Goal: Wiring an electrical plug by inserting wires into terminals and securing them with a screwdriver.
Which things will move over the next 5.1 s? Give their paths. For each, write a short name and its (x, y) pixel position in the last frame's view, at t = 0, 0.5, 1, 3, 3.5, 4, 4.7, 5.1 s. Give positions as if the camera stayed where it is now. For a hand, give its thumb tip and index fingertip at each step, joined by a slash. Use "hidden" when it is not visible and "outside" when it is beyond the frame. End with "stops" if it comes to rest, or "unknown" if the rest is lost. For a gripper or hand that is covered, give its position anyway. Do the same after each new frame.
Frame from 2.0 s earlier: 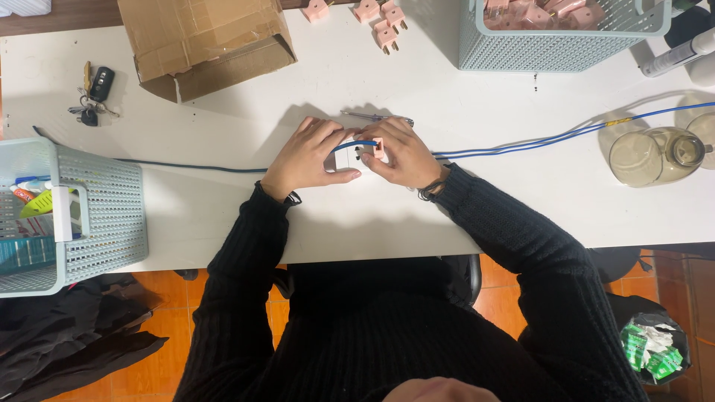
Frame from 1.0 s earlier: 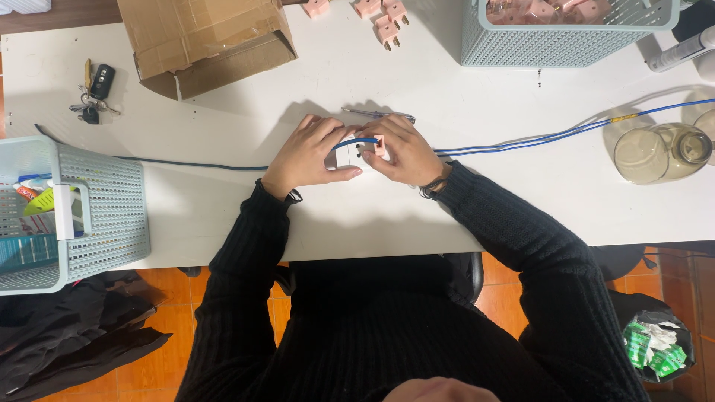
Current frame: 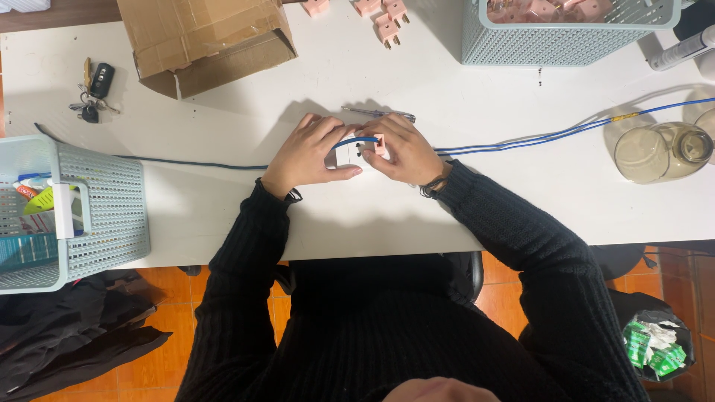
right hand: (362, 150)/(360, 137) (362, 151)/(360, 137) (362, 151)/(360, 136) (352, 144)/(354, 129) (356, 146)/(356, 132) (368, 156)/(371, 143) (372, 145)/(378, 137) (375, 144)/(375, 120)

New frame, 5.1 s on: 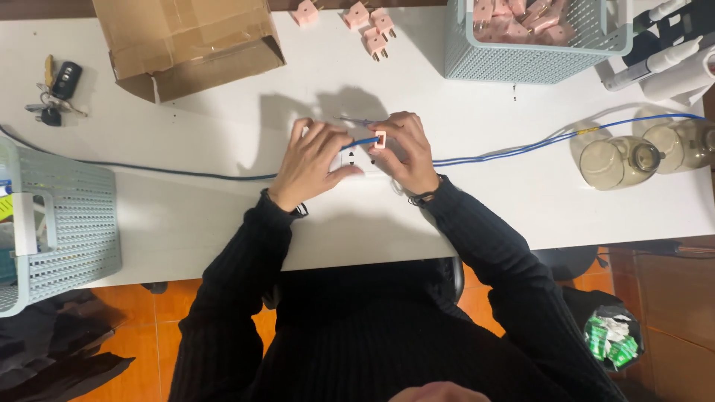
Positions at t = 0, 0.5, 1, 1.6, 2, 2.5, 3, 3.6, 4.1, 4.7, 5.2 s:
pink plug with blue cable: (380, 140) (317, 98) (331, 103) (360, 133) (342, 138) (354, 143) (357, 146) (354, 149) (350, 152) hidden hidden
white socket box with blue wires: (360, 161) (375, 146) (405, 80) stops
clear-handled tester screwdriver: (364, 122) (364, 122) (364, 122) (392, 116) (363, 155) (400, 109) (400, 128) (375, 138) (360, 141) stops
left hand: (366, 174)/(352, 144) (277, 113)/(283, 116) (291, 110)/(297, 117) (316, 125)/(323, 137) (333, 144)/(332, 134) (357, 151)/(354, 136) (360, 151)/(359, 134) (361, 152)/(352, 143) (359, 156)/(352, 146) (363, 163)/(349, 155) (362, 160)/(348, 157)
right hand: (370, 150)/(370, 126) (371, 166)/(373, 124) (381, 128)/(385, 97) (369, 123)/(355, 113) (352, 144)/(356, 135) (392, 118)/(398, 102) (395, 128)/(399, 107) (379, 139)/(379, 110) (353, 144)/(350, 125) (359, 147)/(347, 130) (361, 145)/(351, 127)

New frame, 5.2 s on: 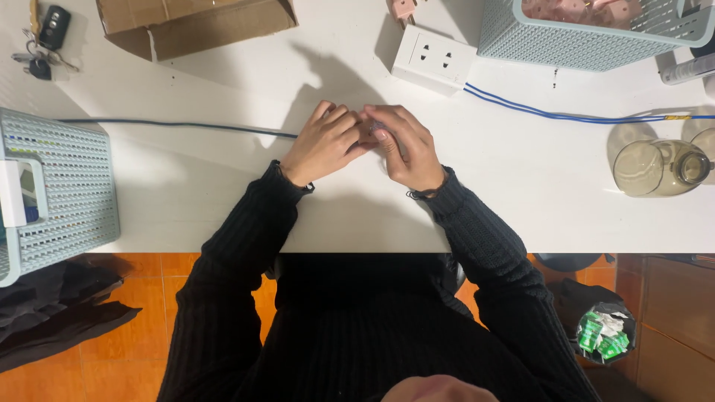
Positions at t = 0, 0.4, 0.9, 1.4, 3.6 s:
clear-handled tester screwdriver: (370, 130) (371, 133) (379, 128) (379, 126) (390, 120)
left hand: (373, 144)/(358, 139) (374, 144)/(360, 139) (371, 144)/(359, 137) (372, 145)/(360, 136) (304, 89)/(301, 108)
right hand: (374, 132)/(365, 112) (371, 135)/(366, 115) (376, 131)/(367, 111) (379, 128)/(373, 108) (378, 107)/(367, 99)

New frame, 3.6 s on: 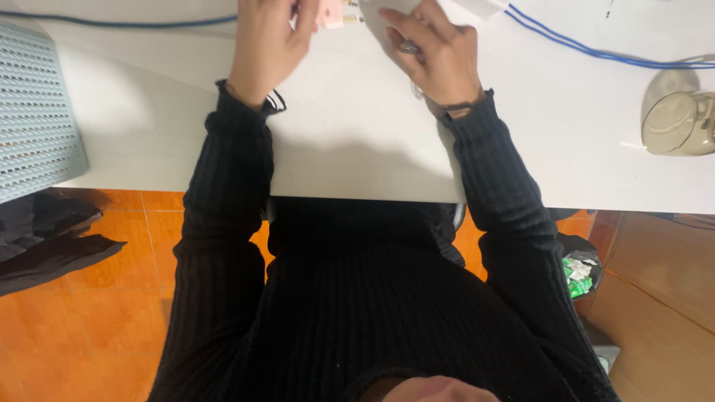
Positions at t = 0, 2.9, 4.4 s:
pink plug with blue cable: (331, 13) (383, 68) (387, 72)
left hand: outside/(301, 19) (393, 72)/(382, 68) (379, 78)/(371, 68)
right hand: (396, 28)/(385, 16) (418, 58)/(415, 55) (437, 43)/(434, 45)

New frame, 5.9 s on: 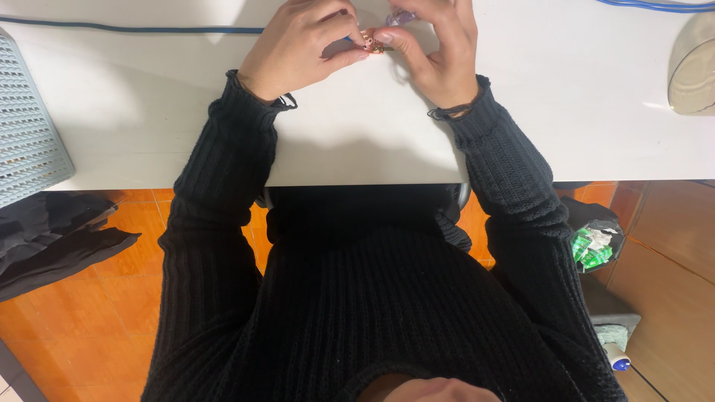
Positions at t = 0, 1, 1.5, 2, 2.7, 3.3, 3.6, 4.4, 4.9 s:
clear-handled tester screwdriver: (398, 19) (434, 22) (435, 25) (430, 28) (429, 29) (428, 30) (430, 26) (401, 24) (399, 27)
right hand: (383, 24)/(392, 8) (366, 46)/(381, 33) (379, 46)/(386, 32) (371, 44)/(382, 35) (377, 46)/(378, 42) (380, 48)/(379, 42) (383, 44)/(383, 35) (376, 22)/(390, 24) (373, 25)/(389, 29)

